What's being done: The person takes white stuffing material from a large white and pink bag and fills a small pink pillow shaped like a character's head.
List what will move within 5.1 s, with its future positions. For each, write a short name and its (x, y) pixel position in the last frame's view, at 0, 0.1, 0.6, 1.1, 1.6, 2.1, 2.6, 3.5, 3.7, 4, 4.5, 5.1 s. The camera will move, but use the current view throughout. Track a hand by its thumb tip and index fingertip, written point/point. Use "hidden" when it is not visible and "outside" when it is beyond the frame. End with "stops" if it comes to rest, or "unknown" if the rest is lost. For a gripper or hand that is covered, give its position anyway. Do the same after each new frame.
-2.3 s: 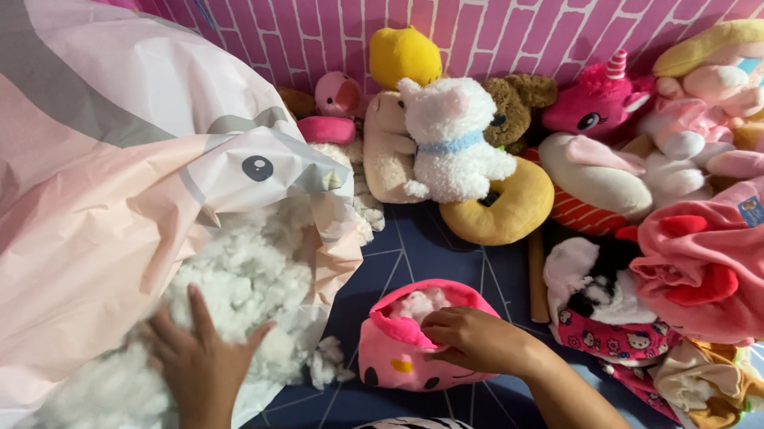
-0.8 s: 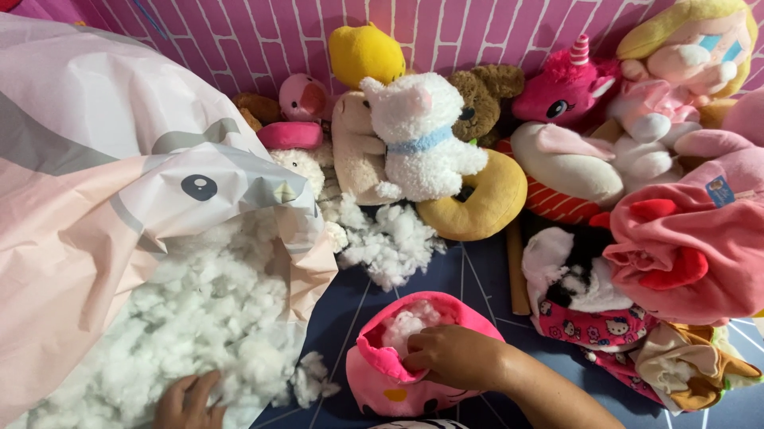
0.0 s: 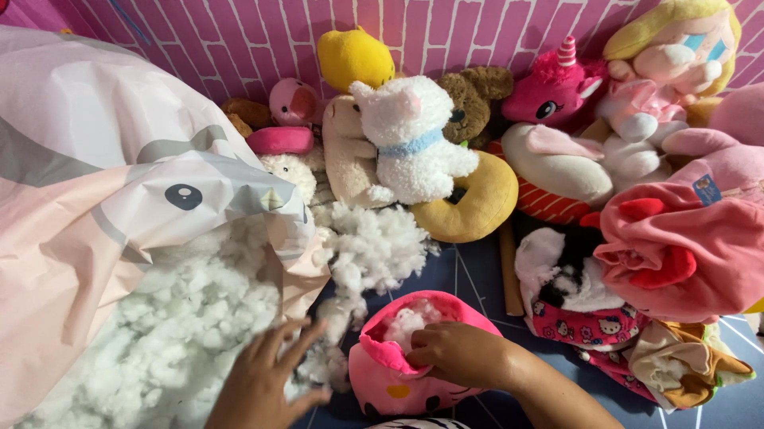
pink Hello Kitty pillow cover: (418, 356) (416, 357) (422, 358) (427, 360) (425, 360) (426, 358) (429, 348) (421, 368) (418, 368) (417, 370) (410, 327) (411, 322)
clump of white stuffing: (212, 259) (212, 259) (212, 259) (212, 259) (217, 235) (374, 246) (395, 257) (379, 259) (381, 256) (380, 262) (385, 221) (385, 217)
left hand: (332, 395)/(327, 320) (315, 399)/(328, 353) (364, 320)/(359, 286) (253, 303)/(218, 289) (236, 226)/(198, 221) (351, 283)/(360, 263) (399, 350)/(393, 325) (380, 346)/(375, 334) (381, 352)/(375, 332) (375, 334)/(375, 328) (392, 243)/(387, 229) (387, 239)/(382, 234)
right hand: (423, 369)/(419, 369) (423, 369)/(417, 369) (433, 371)/(432, 375) (430, 362)/(429, 365) (426, 366)/(429, 368) (426, 369)/(429, 369) (412, 343)/(404, 330) (411, 292)/(396, 252) (423, 271)/(409, 250) (420, 277)/(406, 262) (411, 255)/(395, 232) (413, 252)/(395, 230)

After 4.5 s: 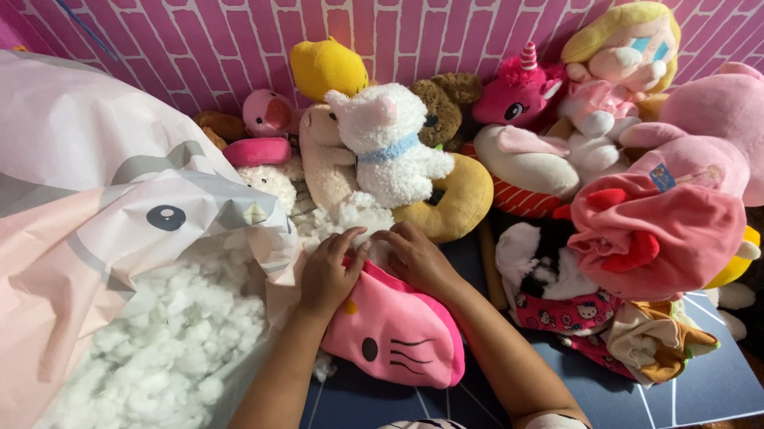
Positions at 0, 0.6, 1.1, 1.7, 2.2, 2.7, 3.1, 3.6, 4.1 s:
pink Hello Kitty pillow cover: (394, 328) (394, 323) (396, 324) (395, 324) (394, 325) (388, 280) (377, 272) (388, 286) (393, 300)
left hand: (370, 246)/(364, 233) (365, 242)/(360, 238) (366, 243)/(361, 239) (365, 244)/(361, 240) (365, 243)/(360, 240) (353, 186)/(349, 182) (383, 296)/(349, 249) (388, 315)/(357, 272) (383, 315)/(356, 264)
right hand: (390, 257)/(373, 235) (392, 254)/(373, 233) (393, 258)/(372, 236) (393, 258)/(371, 234) (392, 258)/(370, 234) (389, 289)/(375, 235) (379, 273)/(374, 223) (376, 271)/(377, 246) (376, 282)/(373, 274)

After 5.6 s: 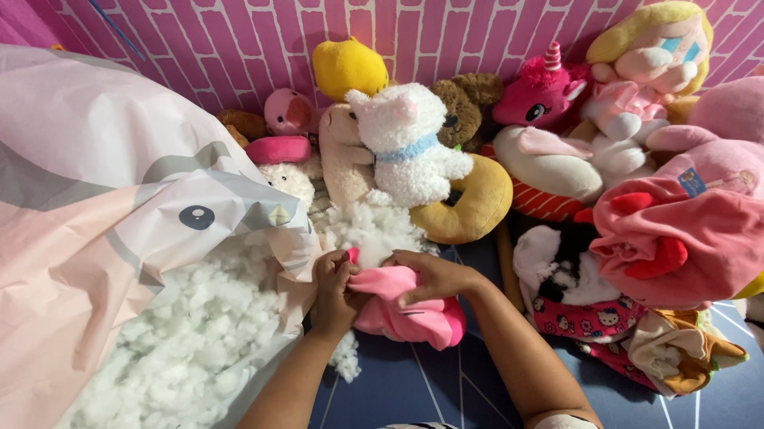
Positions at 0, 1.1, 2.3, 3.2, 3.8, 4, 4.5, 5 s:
pink Hello Kitty pillow cover: (403, 306) (414, 303) (414, 302) (401, 334) (409, 285) (402, 281) (408, 270) (408, 279)
left hand: (383, 290)/(357, 278) (352, 267)/(353, 254) (387, 284)/(373, 250) (338, 270)/(344, 259) (355, 268)/(367, 276) (344, 262)/(356, 248) (350, 262)/(361, 257) (346, 268)/(356, 255)
right hand: (398, 301)/(389, 280) (420, 251)/(411, 256) (414, 282)/(406, 275) (440, 328)/(437, 305) (437, 244)/(426, 208) (426, 260)/(422, 212) (372, 360)/(364, 335) (340, 366)/(334, 365)

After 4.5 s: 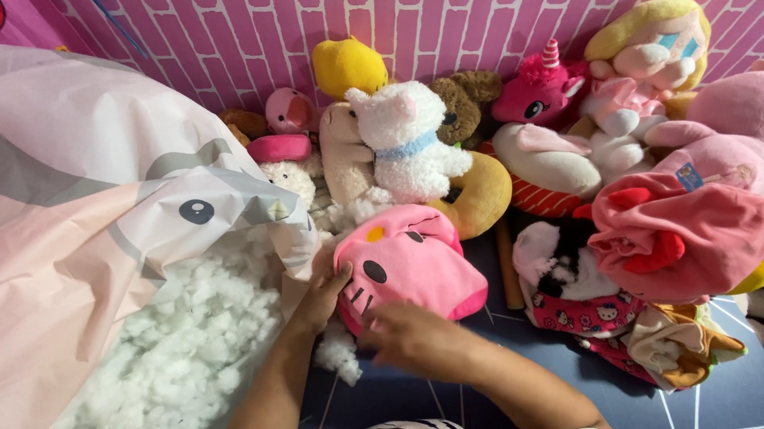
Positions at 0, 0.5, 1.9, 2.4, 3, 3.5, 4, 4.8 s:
pink Hello Kitty pillow cover: (408, 269) (408, 279) (424, 333) (415, 309) (409, 293) (409, 305) (395, 317) (412, 292)
left hand: (350, 262)/(361, 257) (346, 268)/(356, 255) (369, 345)/(382, 328) (362, 315)/(365, 297) (371, 327)/(368, 306) (338, 322)/(341, 317) (328, 306)/(329, 295) (361, 282)/(355, 270)
right hand: (373, 360)/(365, 335) (341, 366)/(335, 365) (440, 308)/(433, 309) (424, 354)/(415, 291) (418, 303)/(419, 280) (425, 298)/(417, 267) (425, 290)/(440, 287) (400, 287)/(405, 252)

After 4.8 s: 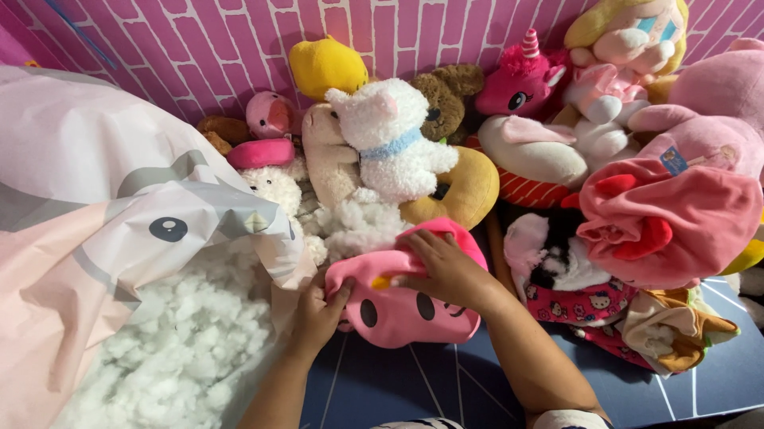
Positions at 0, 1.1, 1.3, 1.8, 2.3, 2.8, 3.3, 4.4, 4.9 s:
pink Hello Kitty pillow cover: (403, 290) (396, 315) (396, 319) (393, 325) (394, 333) (394, 331) (397, 335) (403, 359) (398, 349)
clump of white stuffing: (363, 224) (363, 224) (363, 224) (363, 224) (363, 235) (383, 229) (372, 285) hidden hidden
left hand: (351, 283)/(345, 271) (333, 292)/(317, 295) (341, 294)/(327, 284) (359, 307)/(337, 302) (352, 313)/(340, 316) (347, 311)/(351, 292) (342, 304)/(349, 299) (318, 286)/(336, 295) (318, 313)/(318, 312)
right hand: (389, 285)/(394, 250) (374, 329)/(408, 328) (371, 318)/(409, 320) (399, 231)/(399, 224) (402, 237)/(397, 239) (429, 227)/(424, 211) (395, 323)/(365, 299) (374, 336)/(388, 353) (388, 344)/(439, 325)

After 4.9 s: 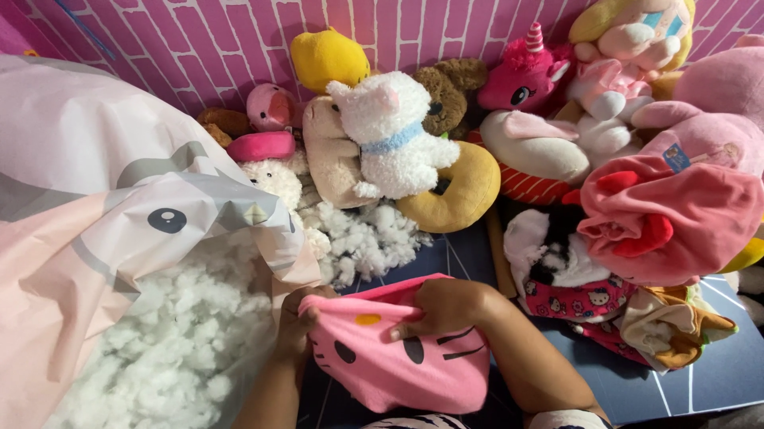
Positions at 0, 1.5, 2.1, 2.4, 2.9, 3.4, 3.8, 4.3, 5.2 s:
pink Hello Kitty pillow cover: (400, 344) (388, 312) (387, 314) (388, 314) (387, 315) (387, 317) stops
yellow ring-shaped plush: (454, 189) (454, 189) (454, 189) (455, 186) (448, 179) (445, 174) (444, 175) (444, 176) (452, 179)
left hand: (319, 308)/(319, 306) (416, 343)/(391, 284) (411, 347)/(398, 288) (410, 347)/(398, 289) (409, 347)/(398, 290) (411, 350)/(398, 294) (412, 351)/(400, 296) stops
right hand: (390, 339)/(441, 322) (399, 243)/(393, 224) (425, 212)/(437, 199) (457, 205)/(487, 203) (449, 205)/(481, 196) (444, 198)/(451, 180) (451, 178)/(456, 167) (465, 169)/(465, 163) (449, 192)/(494, 179)

